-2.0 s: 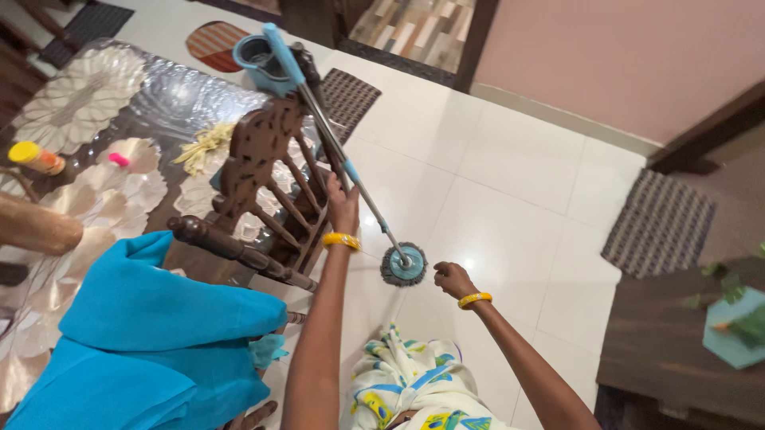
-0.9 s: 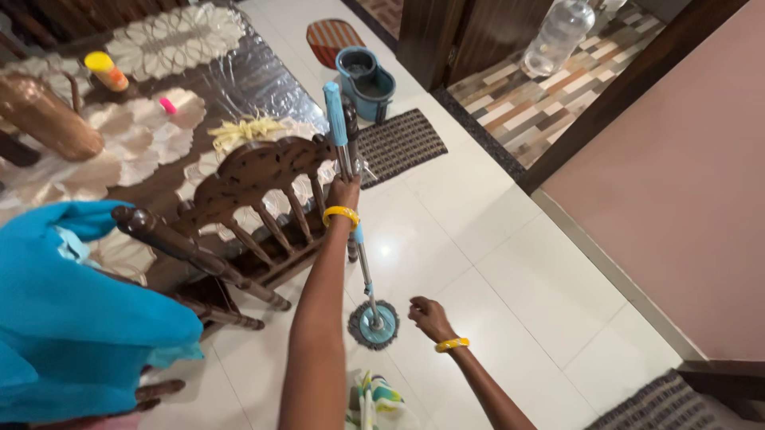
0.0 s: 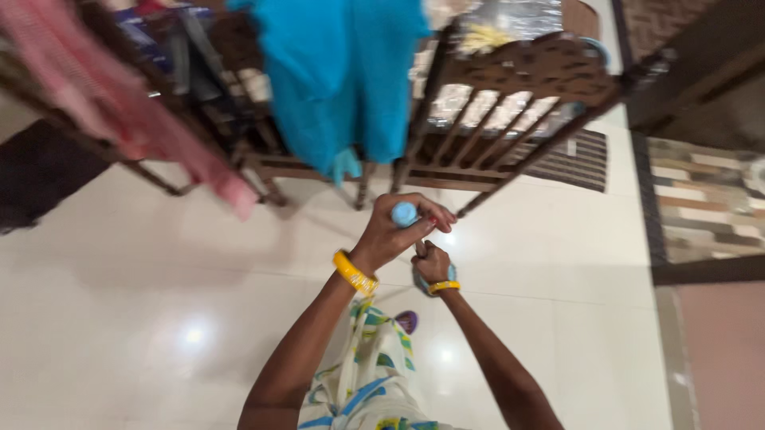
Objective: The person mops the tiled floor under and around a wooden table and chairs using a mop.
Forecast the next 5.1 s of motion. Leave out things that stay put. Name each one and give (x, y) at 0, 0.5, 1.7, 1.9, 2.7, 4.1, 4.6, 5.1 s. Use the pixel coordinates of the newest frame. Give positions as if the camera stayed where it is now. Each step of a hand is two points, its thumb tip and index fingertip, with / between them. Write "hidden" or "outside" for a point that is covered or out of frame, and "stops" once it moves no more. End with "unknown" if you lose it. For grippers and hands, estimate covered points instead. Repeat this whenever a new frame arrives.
spin mop with blue and steel handle: (420, 247) (134, 409) (109, 280) (62, 337) outside (28, 322) (16, 268) (45, 238)
left hand: (435, 218)/(440, 220) outside (93, 352)/(109, 360) outside outside outside outside outside/(12, 320)
right hand: (414, 257)/(421, 252) (219, 353)/(220, 348) (145, 320)/(134, 308) (102, 380)/(107, 364) (20, 411)/(14, 409) (79, 359)/(74, 355) (58, 307)/(47, 305) (87, 288)/(72, 279)

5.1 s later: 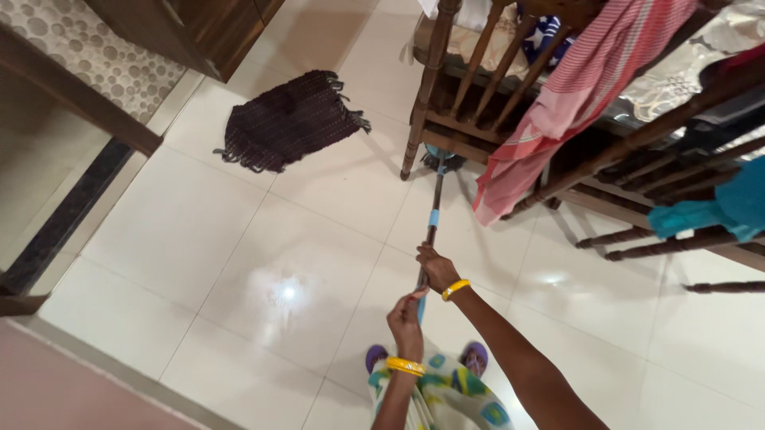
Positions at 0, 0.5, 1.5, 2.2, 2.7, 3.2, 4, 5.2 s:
spin mop with blue and steel handle: (434, 216) (444, 189) (448, 191) (435, 185) (440, 175) (453, 143) (467, 154) (456, 169)
left hand: (413, 297)/(424, 295) (431, 275)/(424, 263) (420, 248)/(413, 239) (396, 257)/(389, 248) (402, 271)/(396, 248) stops
right hand: (428, 269)/(419, 256) (438, 242)/(431, 234) (434, 250)/(429, 254) (416, 247)/(408, 257) (422, 238)/(420, 240) (445, 188)/(437, 188) (450, 191)/(447, 192) (419, 219)/(421, 219)

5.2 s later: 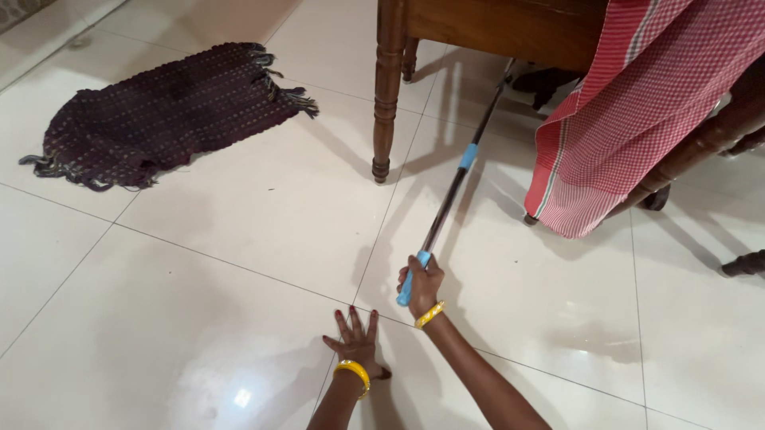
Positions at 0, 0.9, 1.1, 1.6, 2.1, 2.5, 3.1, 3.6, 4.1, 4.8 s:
spin mop with blue and steel handle: (476, 141) (457, 167) (464, 117) (440, 162) (447, 100) (424, 195) (422, 199) (427, 245) (460, 177) (393, 261)
left hand: (382, 369)/(371, 312) (390, 377)/(373, 308) (392, 379)/(373, 311) (390, 377)/(374, 308) (389, 379)/(373, 311) (374, 351)/(359, 313) (403, 331)/(383, 301) (398, 414)/(388, 373) (429, 296)/(426, 279) (363, 364)/(342, 328)
right hand: (414, 253)/(416, 254) (413, 320)/(415, 322) (438, 227)/(442, 227) (412, 308)/(415, 304) (433, 208)/(437, 211) (376, 365)/(379, 355) (401, 360)/(395, 365) (404, 313)/(403, 324) (443, 220)/(442, 229) (383, 279)/(375, 292)

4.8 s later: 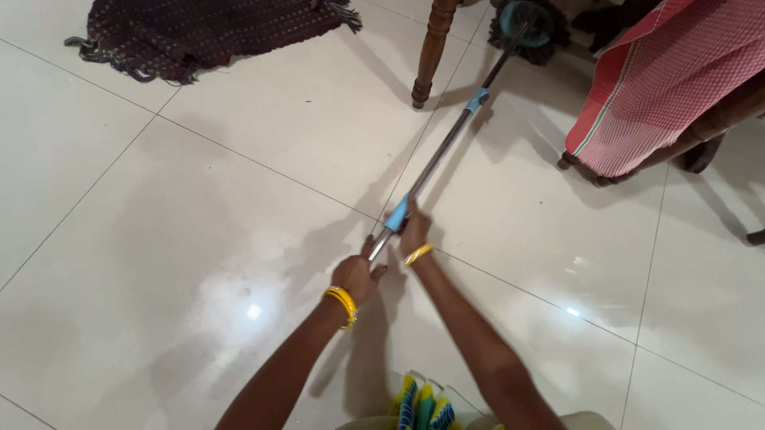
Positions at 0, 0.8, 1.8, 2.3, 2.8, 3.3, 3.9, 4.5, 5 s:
spin mop with blue and steel handle: (423, 179) (444, 197) (441, 196) (424, 227) (402, 213) (389, 254) (393, 230) (413, 230) (392, 285)
left hand: (383, 267)/(367, 234) (391, 282)/(387, 252) (389, 242)/(381, 225) (366, 284)/(353, 275) (385, 277)/(375, 294) (366, 359)/(362, 359) (388, 284)/(375, 267) (403, 278)/(396, 261) (355, 352)/(340, 354)
right hand: (411, 196)/(401, 209) (423, 203)/(427, 211) (411, 201)/(406, 210) (450, 194)/(434, 209) (409, 175)/(401, 194) (382, 245)/(379, 262) (391, 216)/(386, 231) (422, 176)/(421, 191) (378, 282)/(375, 298)

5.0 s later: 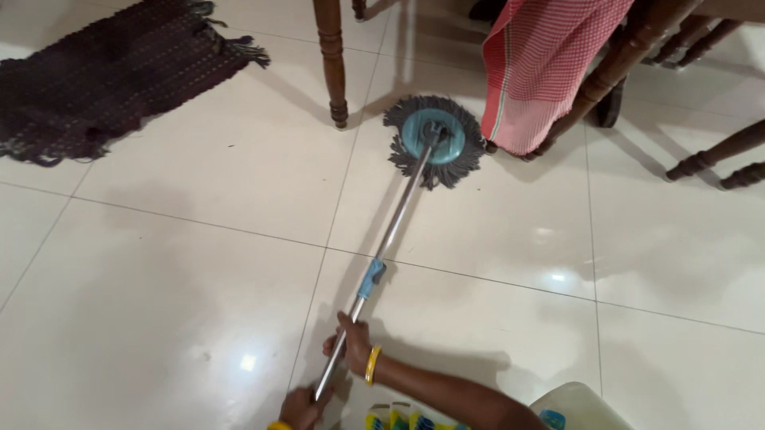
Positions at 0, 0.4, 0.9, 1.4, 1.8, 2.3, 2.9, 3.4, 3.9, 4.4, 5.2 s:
spin mop with blue and steel handle: (356, 311) (376, 239) (349, 305) (374, 271) (324, 309) (402, 304) (497, 272) (494, 254) (494, 255) (558, 234) (602, 241)
left hand: (334, 389)/(322, 395) (359, 286)/(352, 281) (325, 381)/(305, 391) (361, 319)/(348, 310) (296, 361)/(277, 358) (370, 346)/(356, 335) (495, 303)/(482, 305) (486, 283)/(475, 291) (491, 275)/(476, 274) (547, 246)/(530, 252) (569, 287)/(543, 271)
right hand: (341, 311)/(341, 329) (377, 206)/(377, 212) (335, 299)/(335, 305) (381, 231)/(383, 235) (338, 280)/(337, 281) (424, 279)/(422, 280) (523, 222)/(527, 233) (491, 240)/(486, 253) (503, 297)/(473, 299) (486, 373)/(455, 385) (592, 293)/(578, 306)

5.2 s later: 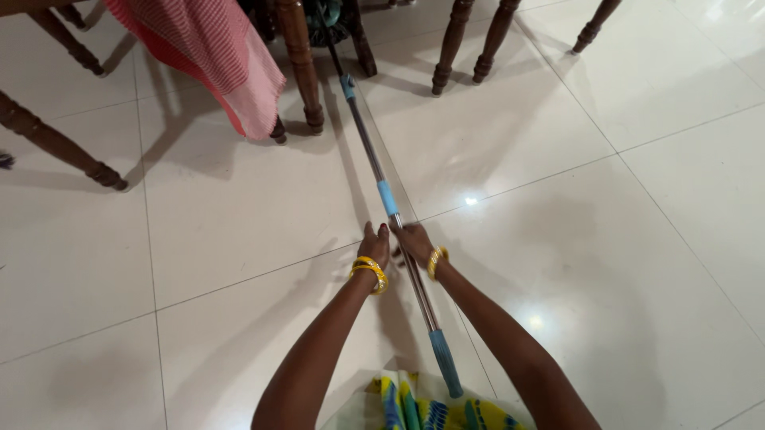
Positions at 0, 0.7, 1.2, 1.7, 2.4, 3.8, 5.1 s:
spin mop with blue and steel handle: (378, 177) (388, 157) (389, 155) (366, 152) (419, 139) (348, 138) (332, 79)
left hand: (384, 227)/(366, 223) (423, 203)/(394, 204) (406, 216)/(391, 215) (409, 218)/(391, 215) (429, 233)/(423, 233) (368, 226)/(364, 215) (357, 284)/(349, 236)
right hand: (390, 224)/(392, 238) (431, 227)/(435, 250) (437, 226)/(446, 247) (408, 224)/(407, 239) (475, 204)/(486, 222) (390, 279)/(385, 278) (382, 177)/(385, 191)

